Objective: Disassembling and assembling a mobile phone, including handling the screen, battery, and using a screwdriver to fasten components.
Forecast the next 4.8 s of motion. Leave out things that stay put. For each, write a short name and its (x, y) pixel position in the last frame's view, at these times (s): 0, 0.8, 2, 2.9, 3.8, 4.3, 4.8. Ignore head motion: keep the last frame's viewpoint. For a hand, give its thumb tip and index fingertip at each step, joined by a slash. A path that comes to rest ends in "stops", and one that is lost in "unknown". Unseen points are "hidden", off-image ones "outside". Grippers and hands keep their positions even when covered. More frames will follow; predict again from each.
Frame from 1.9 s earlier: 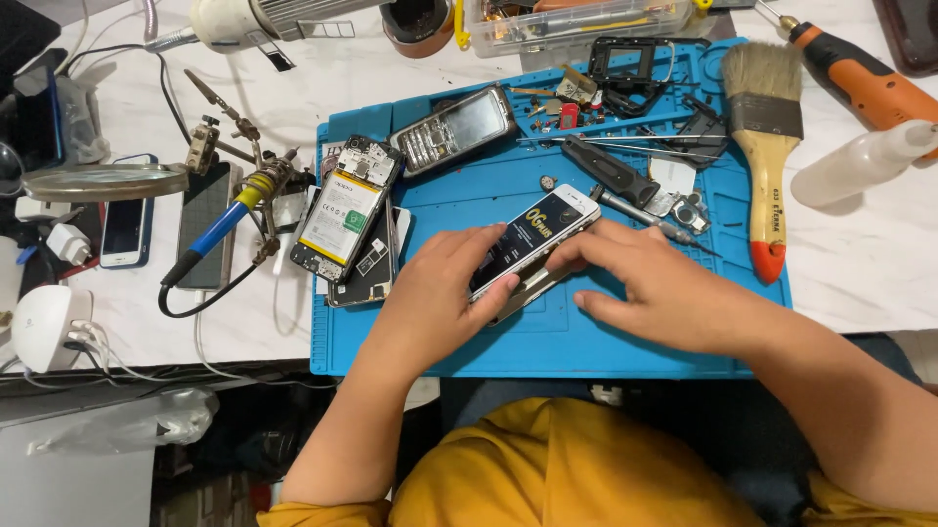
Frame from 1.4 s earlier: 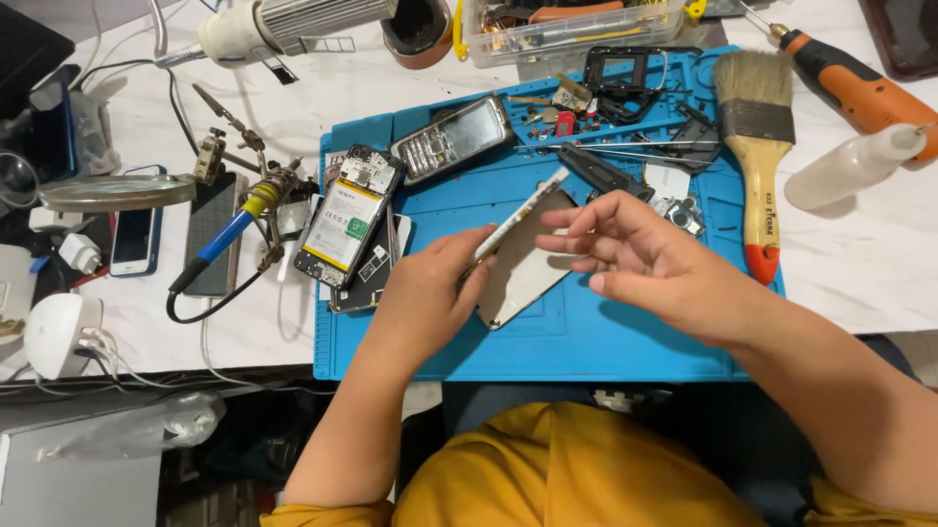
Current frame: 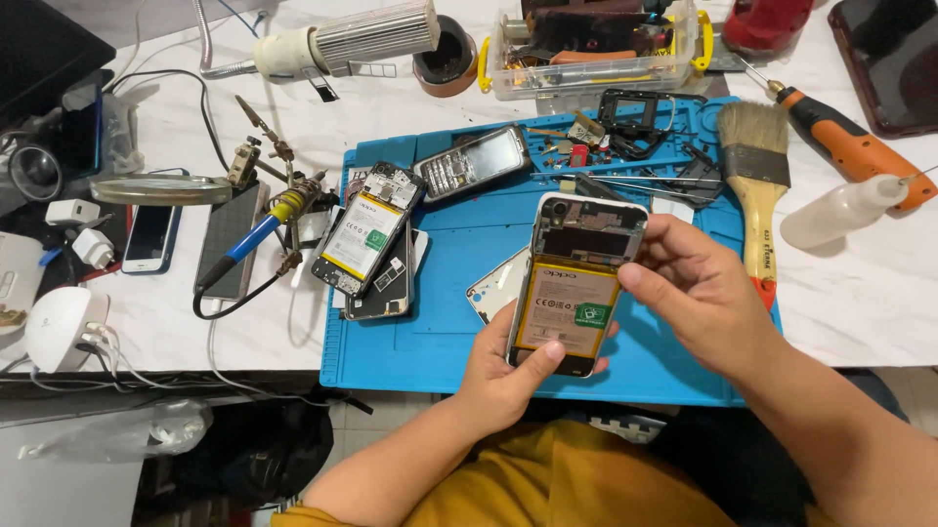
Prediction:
white smartphone with exposed battery: (577, 285) (593, 291) (599, 251) (592, 243) stops
left hand: (557, 346)/(574, 296) (572, 351)/(592, 306) (564, 255)/(621, 257) (573, 258)/(602, 221) (575, 252)/(584, 202) stops
right hand: (625, 273)/(608, 242) (631, 271)/(635, 256) (631, 222)/(623, 189) (621, 263)/(625, 262) (625, 262)/(634, 270) stops

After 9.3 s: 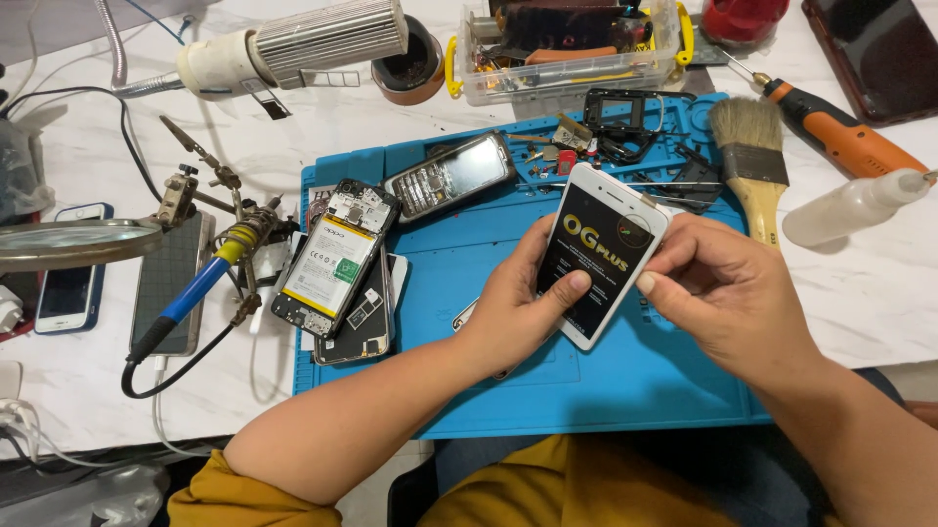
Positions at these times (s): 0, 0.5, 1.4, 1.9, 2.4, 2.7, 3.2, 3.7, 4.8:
white smartphone with exposed battery: (599, 255) (595, 249) (584, 206) (587, 204) (588, 204) (587, 205) (587, 206) (588, 205) (578, 250)
left hand: (584, 274)/(583, 215) (578, 269)/(584, 212) (534, 221)/(555, 186) (535, 221)/(556, 184) (534, 222)/(557, 184) (535, 222)/(557, 184) (533, 223)/(555, 186) (536, 222)/(558, 184) (529, 229)/(626, 247)
right hand: (641, 274)/(654, 291) (638, 268)/(644, 275) (608, 245)/(601, 223) (608, 238)/(597, 214) (608, 238)/(597, 216) (610, 239)/(599, 217) (606, 240)/(595, 218) (608, 240)/(598, 217) (651, 245)/(690, 174)

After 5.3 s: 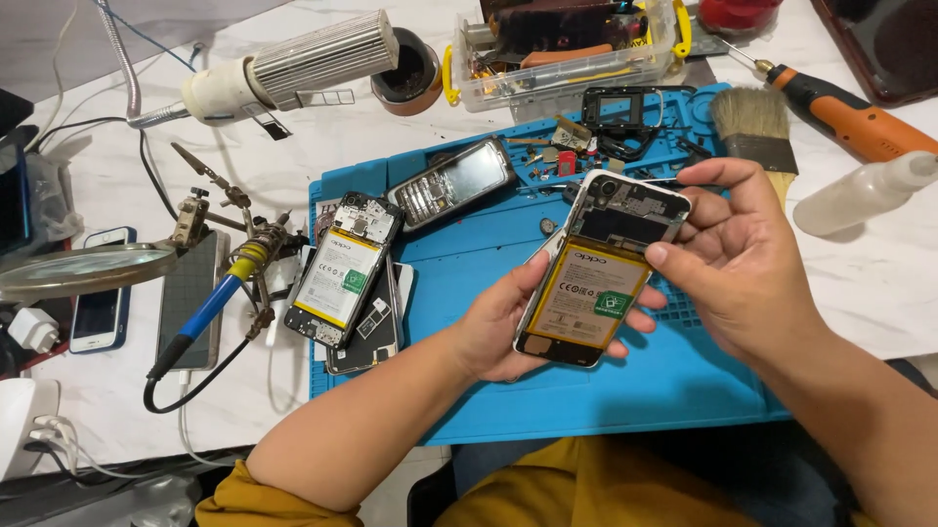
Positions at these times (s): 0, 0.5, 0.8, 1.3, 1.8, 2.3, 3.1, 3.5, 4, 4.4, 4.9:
white smartphone with exposed battery: (599, 271) (605, 281) (609, 283) (617, 303) (625, 312) (616, 302) (586, 265) (595, 273) (605, 278) (601, 274) (598, 271)
left hand: (546, 252)/(644, 255) (551, 263)/(649, 264) (555, 268)/(652, 275) (568, 298)/(659, 281) (568, 310)/(659, 314) (557, 291)/(662, 291) (526, 255)/(630, 254) (541, 275)/(633, 244) (554, 288)/(641, 259) (537, 270)/(633, 246) (532, 272)/(632, 240)
right hand: (654, 248)/(686, 186) (643, 260)/(691, 198) (643, 262)/(696, 212) (669, 274)/(679, 244) (666, 298)/(685, 263) (684, 271)/(673, 234) (644, 243)/(647, 236) (642, 237)/(650, 231) (643, 244)/(658, 243) (644, 247)/(659, 246) (654, 252)/(696, 219)

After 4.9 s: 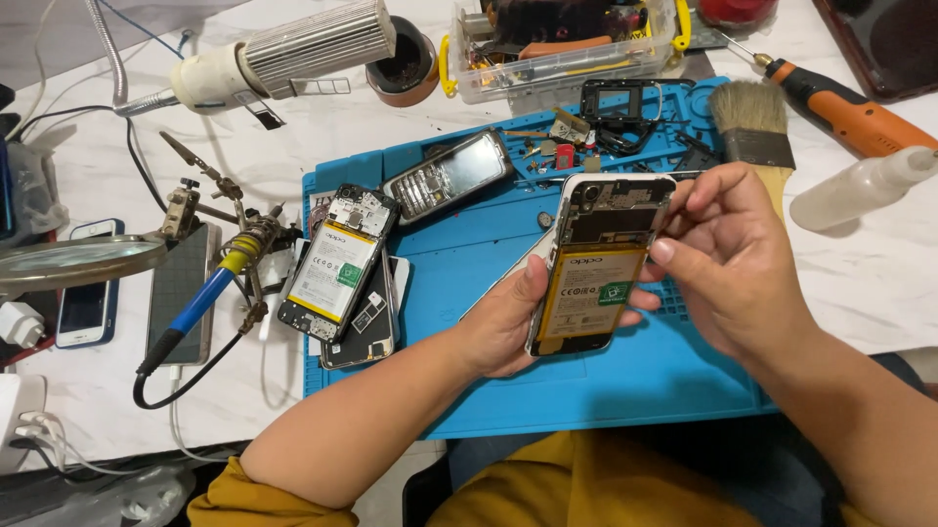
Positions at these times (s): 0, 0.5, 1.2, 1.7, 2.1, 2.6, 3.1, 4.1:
white smartphone with exposed battery: (599, 265) (608, 273) (607, 272) (612, 271) (611, 274) (599, 270) (572, 266) (578, 261)
left hand: (534, 266)/(633, 234) (547, 275)/(645, 247) (539, 278)/(641, 244) (549, 294)/(632, 244) (550, 287)/(639, 245) (542, 258)/(638, 256) (567, 284)/(561, 199) (603, 327)/(544, 198)
right hand: (655, 246)/(698, 212) (660, 250)/(711, 223) (657, 254)/(709, 227) (658, 251)/(712, 237) (657, 254)/(716, 238) (645, 248)/(696, 219) (587, 304)/(589, 282) (621, 305)/(626, 313)

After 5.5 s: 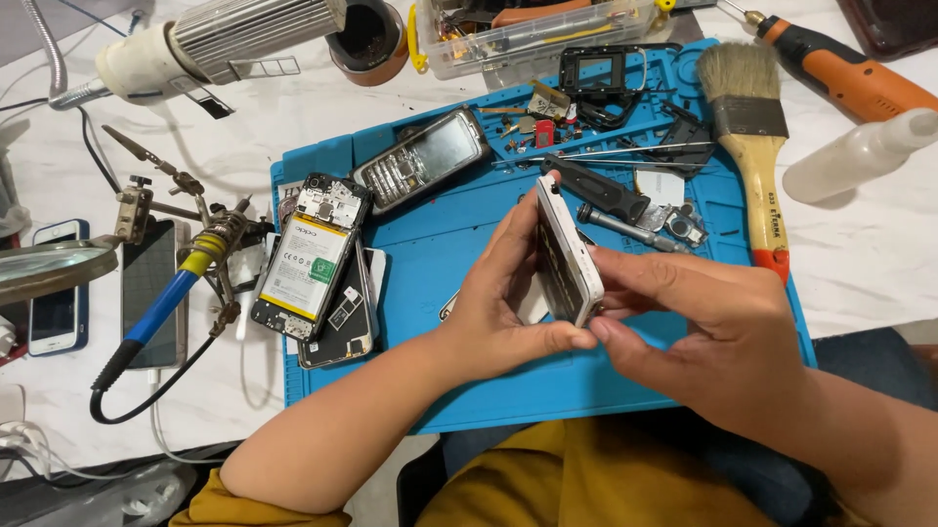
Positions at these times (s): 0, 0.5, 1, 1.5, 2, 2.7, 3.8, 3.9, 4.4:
left hand: (584, 343)/(544, 187) (587, 330)/(528, 190) (581, 323)/(529, 185) (564, 321)/(519, 178) stops
right hand: (599, 326)/(598, 252) (606, 309)/(603, 246) (610, 299)/(610, 237) (617, 289)/(621, 230) (606, 292)/(624, 229) stops

